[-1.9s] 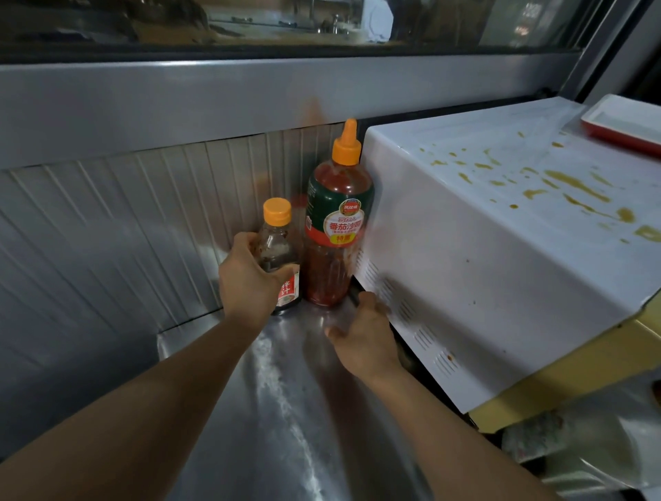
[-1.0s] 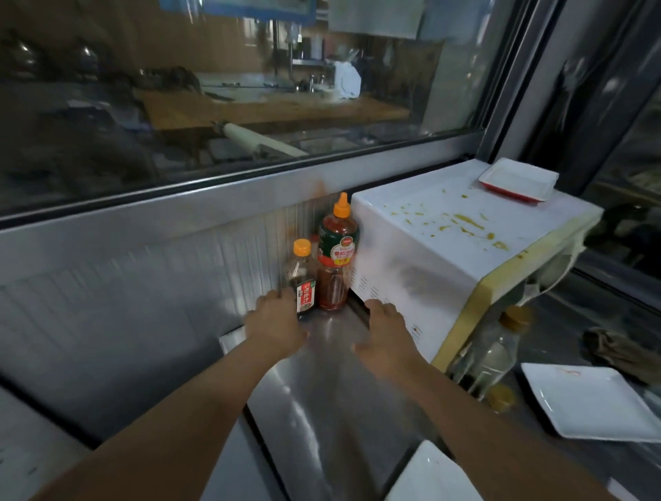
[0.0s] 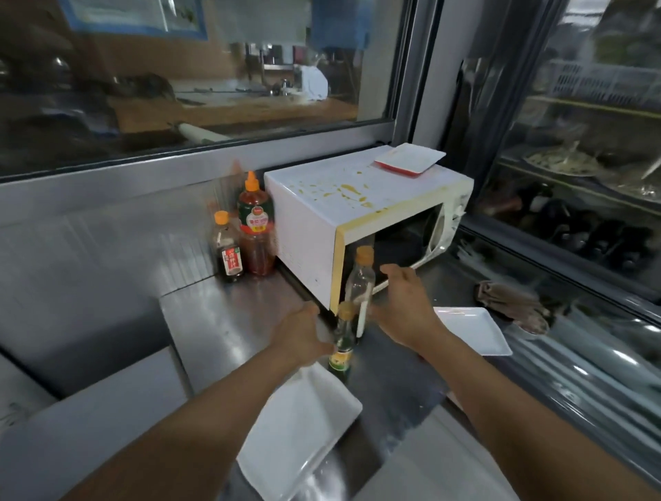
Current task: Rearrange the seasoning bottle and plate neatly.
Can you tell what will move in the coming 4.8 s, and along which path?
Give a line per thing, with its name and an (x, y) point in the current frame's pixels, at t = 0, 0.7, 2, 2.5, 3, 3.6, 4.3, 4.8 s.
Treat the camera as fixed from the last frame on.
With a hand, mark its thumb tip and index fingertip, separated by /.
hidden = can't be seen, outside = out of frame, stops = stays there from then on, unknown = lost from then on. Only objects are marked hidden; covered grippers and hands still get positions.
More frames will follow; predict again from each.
small green bottle with gold cap and yellow label: (342, 343) (344, 338) (227, 300) (127, 282) (122, 276) (129, 272) (143, 266) (164, 262)
tall clear bottle with gold cap and green-white label: (358, 292) (358, 292) (303, 271) (205, 253) (186, 250) (194, 247) stops
left hand: (337, 345)/(318, 311) (350, 327)/(338, 318) (226, 284)/(213, 283) (135, 269)/(123, 269) (131, 266)/(121, 264) (138, 264)/(129, 261) (152, 258)/(143, 255) (173, 255)/(162, 253)
right hand: (370, 303)/(378, 264) (377, 312)/(390, 281) (289, 273)/(316, 254) (196, 256)/(223, 241) (181, 250)/(208, 241) (193, 287)/(217, 274) (194, 282)/(219, 274) (209, 293)/(226, 278)

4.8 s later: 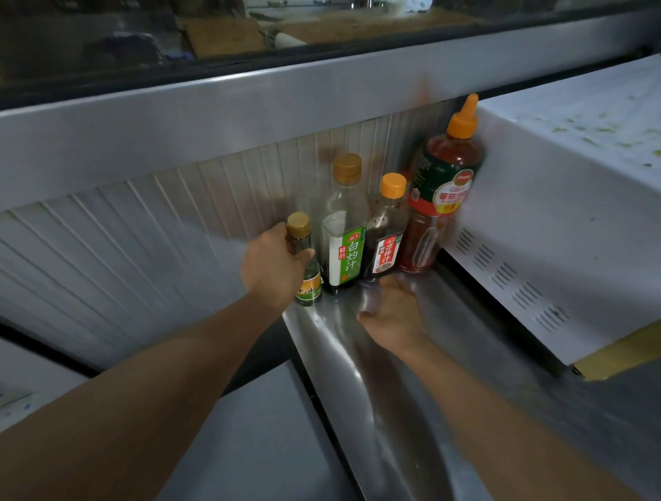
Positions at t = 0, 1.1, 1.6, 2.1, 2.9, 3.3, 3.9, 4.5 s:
left hand: (310, 246)/(294, 243) (323, 287)/(292, 276) (330, 332)/(297, 302) (425, 445)/(379, 367) outside outside outside outside
right hand: (357, 307)/(376, 281) (372, 326)/(391, 291) (387, 341)/(406, 292) (522, 455)/(517, 333) outside outside outside outside

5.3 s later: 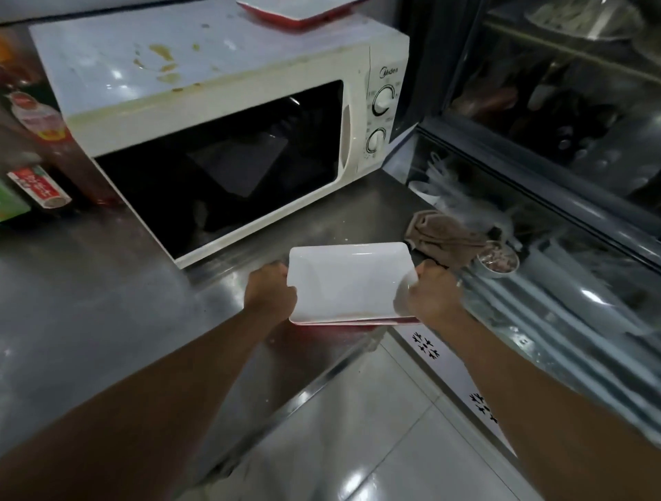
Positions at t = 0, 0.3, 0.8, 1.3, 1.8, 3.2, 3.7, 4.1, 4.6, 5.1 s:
white rectangular plate with red underside and orange logo: (297, 10) (297, 10) (297, 10) (297, 10) (306, 10) (317, 44) (356, 166) (356, 254) (351, 284) (351, 286)
left hand: (288, 284)/(287, 277) (289, 289)/(290, 279) (311, 259)/(295, 233) (316, 104)/(297, 74) outside (251, 14)/(248, 25) (266, 154)/(268, 164) (286, 254)/(285, 255) (291, 285)/(284, 278) (296, 291)/(288, 288)
right hand: (415, 283)/(420, 274) (415, 291)/(426, 270) (409, 256)/(428, 225) (413, 127)/(440, 88) outside outside (453, 143)/(454, 158) (432, 251)/(432, 253) (416, 282)/(425, 279) (409, 288)/(425, 283)

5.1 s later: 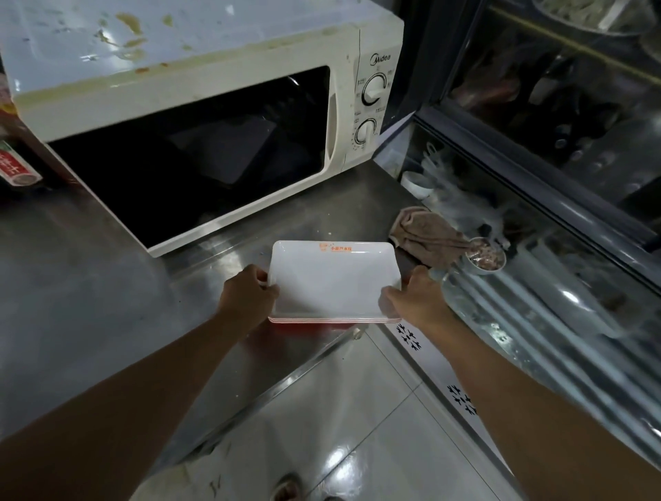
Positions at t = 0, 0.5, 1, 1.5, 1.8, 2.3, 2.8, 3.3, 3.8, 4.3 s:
white rectangular plate with red underside and orange logo: (334, 280) (322, 284) (189, 310) outside outside outside outside outside outside outside
left hand: (275, 285)/(267, 281) (260, 295)/(253, 311) (86, 356)/(75, 391) outside outside outside outside outside outside outside
right hand: (389, 287)/(406, 282) (375, 285)/(386, 282) (281, 286)/(290, 287) (49, 288)/(79, 277) outside outside (26, 215)/(51, 209) (45, 212)/(66, 205) (41, 215)/(66, 209) outside

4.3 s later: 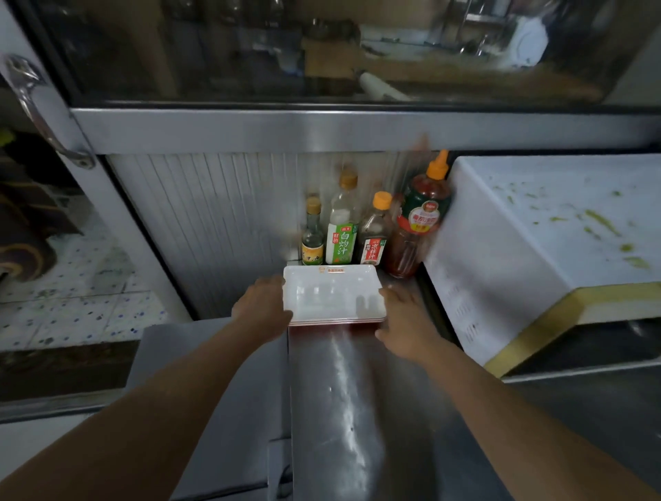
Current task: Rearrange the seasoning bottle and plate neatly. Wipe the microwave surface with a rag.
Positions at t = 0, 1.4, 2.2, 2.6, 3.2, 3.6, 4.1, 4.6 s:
left hand: (289, 309)/(283, 281) outside outside outside outside outside outside outside
right hand: (375, 328)/(381, 286) outside outside outside outside outside outside outside

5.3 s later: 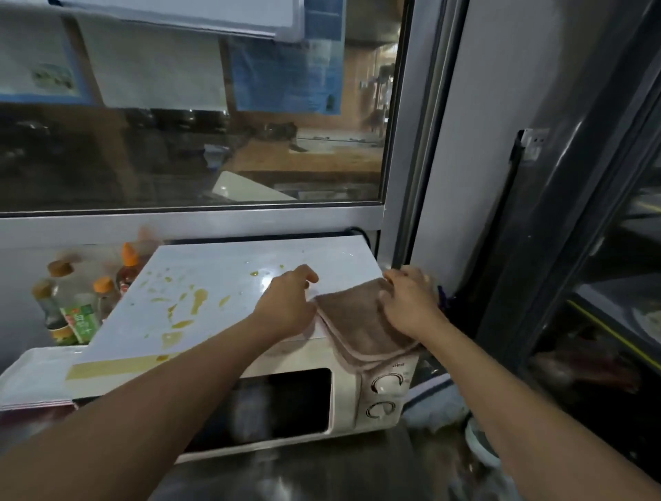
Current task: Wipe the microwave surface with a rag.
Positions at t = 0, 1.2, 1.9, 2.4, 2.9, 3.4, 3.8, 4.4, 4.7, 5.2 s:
brown cloth rag: (364, 322) (337, 265) (294, 262) (262, 265) (231, 268) (204, 270) (183, 286) (156, 329) (189, 289) (272, 295)
left hand: (315, 299)/(314, 278) (277, 276)/(275, 249) (231, 268)/(239, 255) (179, 267)/(191, 255) (145, 283)/(148, 261) (143, 305)/(141, 277) (145, 304)/(128, 271) (123, 347)/(99, 308) (120, 359)/(110, 325) (120, 354)/(112, 320)
right hand: (383, 286)/(383, 274) (315, 254)/(318, 239) (271, 252)/(267, 239) (240, 254)/(228, 242) (209, 260)/(194, 247) (179, 264)/(159, 252) (159, 280)/(135, 269) (119, 336)/(96, 318) (159, 284)/(145, 268) (245, 282)/(232, 267)

